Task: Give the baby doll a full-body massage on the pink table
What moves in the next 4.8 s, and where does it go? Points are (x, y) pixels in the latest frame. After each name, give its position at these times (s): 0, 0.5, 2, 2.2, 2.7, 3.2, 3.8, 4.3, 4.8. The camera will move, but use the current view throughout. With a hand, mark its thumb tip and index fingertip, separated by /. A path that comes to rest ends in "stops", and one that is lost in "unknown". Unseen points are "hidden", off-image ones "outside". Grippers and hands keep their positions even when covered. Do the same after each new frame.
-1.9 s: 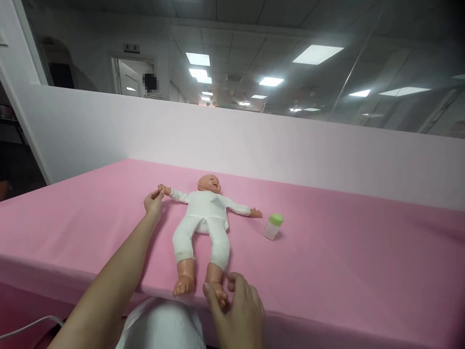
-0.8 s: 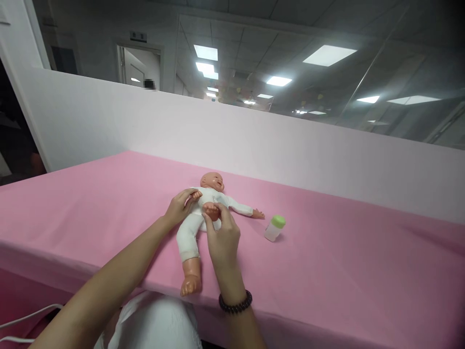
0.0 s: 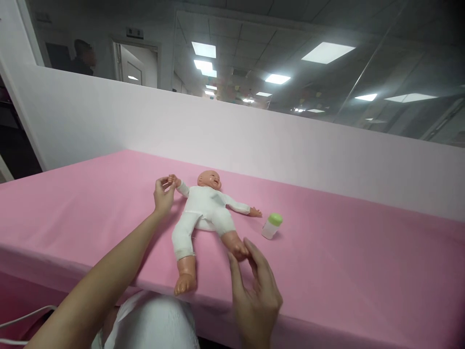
left hand: (174, 183)/(170, 179) (189, 193)/(192, 185) (171, 184)/(167, 180) (162, 188)/(161, 187) (192, 197)/(196, 192) (170, 183)/(167, 180) (176, 183)/(173, 178) (183, 188)/(182, 182) (163, 185)/(161, 187)
right hand: (233, 256)/(244, 243) (213, 228)/(216, 216) (241, 268)/(248, 254) (238, 287)/(242, 275) (222, 223)/(222, 210) (236, 261)/(241, 245) (231, 234)/(229, 219) (228, 233)/(226, 219) (237, 289)/(239, 272)

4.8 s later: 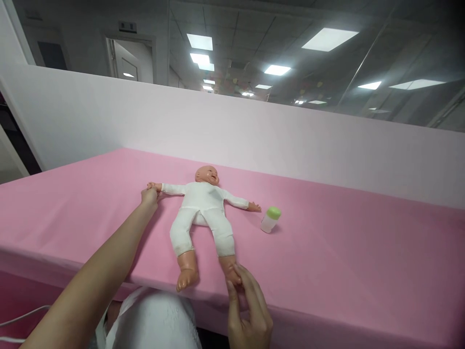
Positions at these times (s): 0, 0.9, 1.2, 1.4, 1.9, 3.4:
left hand: (159, 183)/(157, 185) (162, 180)/(160, 178) (159, 184)/(158, 187) (170, 180)/(168, 175) (182, 189)/(185, 183) (179, 187)/(166, 175)
right hand: (233, 284)/(234, 267) (237, 262)/(239, 247) (235, 281)/(238, 266) (234, 248)/(236, 231) (218, 225)/(214, 211) unknown

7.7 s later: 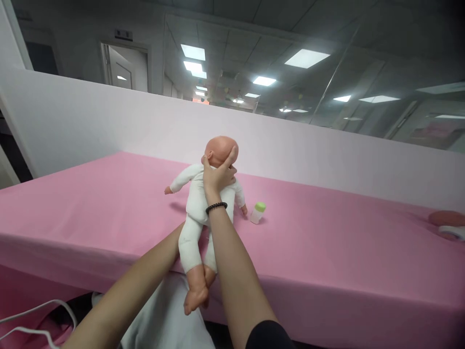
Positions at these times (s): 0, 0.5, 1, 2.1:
baby doll in white outfit: (206, 197) (199, 204) stops
right hand: (208, 156)/(236, 152) (202, 173)/(220, 173) (198, 179)/(215, 175) (218, 195)/(217, 198)

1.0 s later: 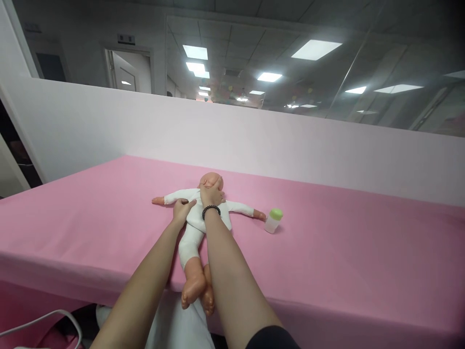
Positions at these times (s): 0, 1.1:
left hand: (195, 201)/(188, 202) (187, 193)/(183, 190)
right hand: (203, 183)/(222, 179) (226, 200)/(225, 204)

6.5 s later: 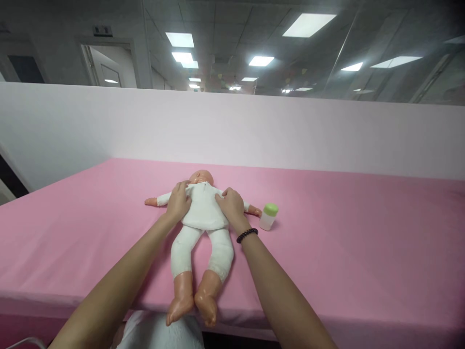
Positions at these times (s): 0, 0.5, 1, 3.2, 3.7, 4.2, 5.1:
left hand: (187, 197)/(190, 185) (200, 191)/(203, 189) (201, 194)/(205, 194) (205, 212)/(204, 211) unknown
right hand: (219, 194)/(223, 196) (208, 190)/(205, 190) (209, 194)/(204, 195) unknown

